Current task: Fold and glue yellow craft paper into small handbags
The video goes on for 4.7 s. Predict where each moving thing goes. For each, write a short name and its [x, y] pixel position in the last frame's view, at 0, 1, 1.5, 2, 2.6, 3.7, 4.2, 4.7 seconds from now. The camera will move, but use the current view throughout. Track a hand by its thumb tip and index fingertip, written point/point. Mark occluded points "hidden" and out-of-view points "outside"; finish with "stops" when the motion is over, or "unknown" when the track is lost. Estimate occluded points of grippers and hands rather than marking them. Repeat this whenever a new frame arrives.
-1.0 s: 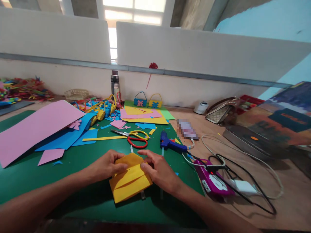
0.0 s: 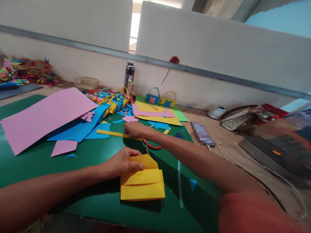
yellow folded paper handbag: [142, 179] [157, 167] [159, 172] [158, 174] [161, 185] [158, 176] [159, 183] [158, 184]
long yellow paper strip: [118, 135] [151, 146] stops
left hand: [146, 167]/[145, 164] [160, 155]/[155, 152] [161, 159]/[158, 160] [158, 167]/[155, 167] [159, 177]/[157, 175] [162, 178]/[157, 170] [160, 178]/[155, 178] [157, 179]/[155, 177]
right hand: [130, 138]/[126, 136] [162, 163]/[159, 146] [163, 162]/[160, 149] [161, 163]/[161, 160] [164, 153]/[164, 159] [158, 170]/[155, 159] [158, 176]/[160, 174] [159, 163]/[161, 175]

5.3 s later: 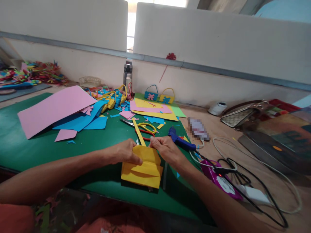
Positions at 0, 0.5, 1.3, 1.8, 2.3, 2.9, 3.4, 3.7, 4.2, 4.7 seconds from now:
left hand: [142, 164]/[141, 163] [142, 164]/[142, 163] [145, 160]/[142, 161] [141, 156]/[140, 158] [144, 141]/[136, 150] [144, 149]/[141, 154] [143, 163]/[140, 163] [142, 160]/[140, 161] [142, 162]/[141, 164] [142, 163]/[139, 163]
right hand: [148, 138]/[153, 151] [147, 139]/[154, 152] [146, 158]/[147, 160] [148, 160]/[148, 162] [146, 159]/[145, 162] [146, 156]/[148, 160] [142, 161]/[146, 161] [145, 143]/[152, 153] [141, 158]/[145, 160] [144, 151]/[148, 153]

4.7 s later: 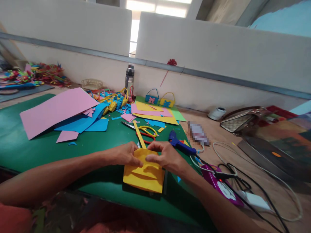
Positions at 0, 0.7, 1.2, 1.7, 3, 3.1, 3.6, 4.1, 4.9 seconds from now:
yellow folded paper handbag: [144, 172] [143, 174] [144, 167] [140, 173] [141, 161] [141, 162] [142, 172] [139, 175] [137, 175]
left hand: [143, 166]/[140, 166] [143, 168]/[140, 169] [138, 129]/[133, 145] [145, 160]/[139, 163] [145, 153]/[143, 153] [144, 156]/[142, 155] [146, 162]/[143, 162] [146, 161]/[138, 163] [144, 161]/[137, 163]
right hand: [145, 154]/[149, 156] [146, 155]/[150, 158] [148, 152]/[152, 157] [145, 154]/[149, 162] [144, 151]/[143, 157] [143, 153]/[142, 156] [146, 151]/[147, 156] [146, 152]/[145, 158] [151, 143]/[152, 151]

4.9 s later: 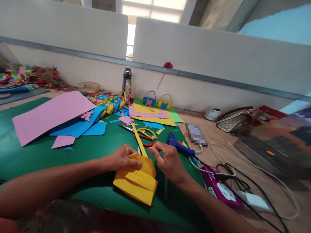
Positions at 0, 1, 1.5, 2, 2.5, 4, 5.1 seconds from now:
right hand: [150, 146]/[151, 154] [146, 154]/[145, 160] [149, 155]/[147, 160] [149, 152]/[148, 159] [145, 154]/[143, 151] [147, 152]/[141, 150] [144, 156]/[147, 164]

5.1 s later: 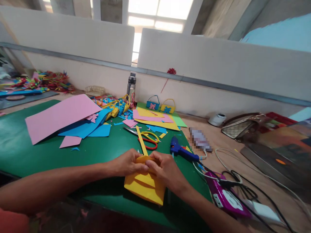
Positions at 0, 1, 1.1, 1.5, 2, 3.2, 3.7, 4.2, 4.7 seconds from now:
yellow folded paper handbag: [145, 182] [143, 182] [143, 182] [140, 185] [140, 173] [140, 172] [140, 163] [139, 164] [139, 161]
blue hot glue gun: [181, 150] [181, 150] [181, 150] [181, 150] [181, 150] [180, 149] [176, 139] [171, 141] [176, 140]
left hand: [151, 169]/[143, 172] [147, 171]/[141, 173] [148, 172]/[140, 174] [151, 170]/[140, 172] [147, 161]/[140, 163] [144, 163]/[142, 164] [141, 154]/[140, 155] [141, 155]/[139, 157] [142, 153]/[141, 154]
right hand: [147, 159]/[151, 168] [148, 158]/[149, 166] [150, 156]/[150, 163] [148, 158]/[148, 164] [164, 147]/[164, 146] [180, 155]/[181, 150] [187, 149]/[180, 141] [174, 147]/[175, 135] [188, 150]/[179, 138]

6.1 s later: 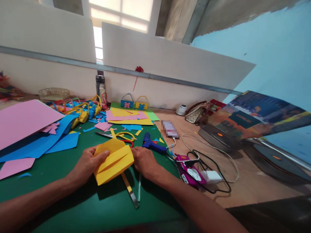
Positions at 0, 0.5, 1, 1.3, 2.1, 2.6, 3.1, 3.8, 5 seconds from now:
yellow folded paper handbag: [113, 161] [107, 146] [113, 156] [114, 158] [118, 168] [111, 183] [114, 195] stops
long yellow paper strip: [116, 144] [116, 144] [110, 141] [105, 143] [127, 134] [123, 137] [135, 134] [138, 140] [135, 135]
yellow utility knife: [128, 186] [128, 186] [119, 185] [118, 192] stops
left hand: [111, 152]/[111, 149] [105, 142]/[104, 136] [108, 153]/[109, 145] [109, 154]/[110, 148] [115, 165]/[118, 151] [116, 157]/[115, 161] [118, 168]/[118, 171] stops
right hand: [132, 157]/[129, 155] [123, 158]/[122, 148] [123, 160]/[120, 156] [120, 161]/[117, 159] [125, 150]/[126, 153] [119, 158]/[120, 161] [125, 151]/[126, 155] [125, 168]/[123, 157] [127, 147]/[129, 159]

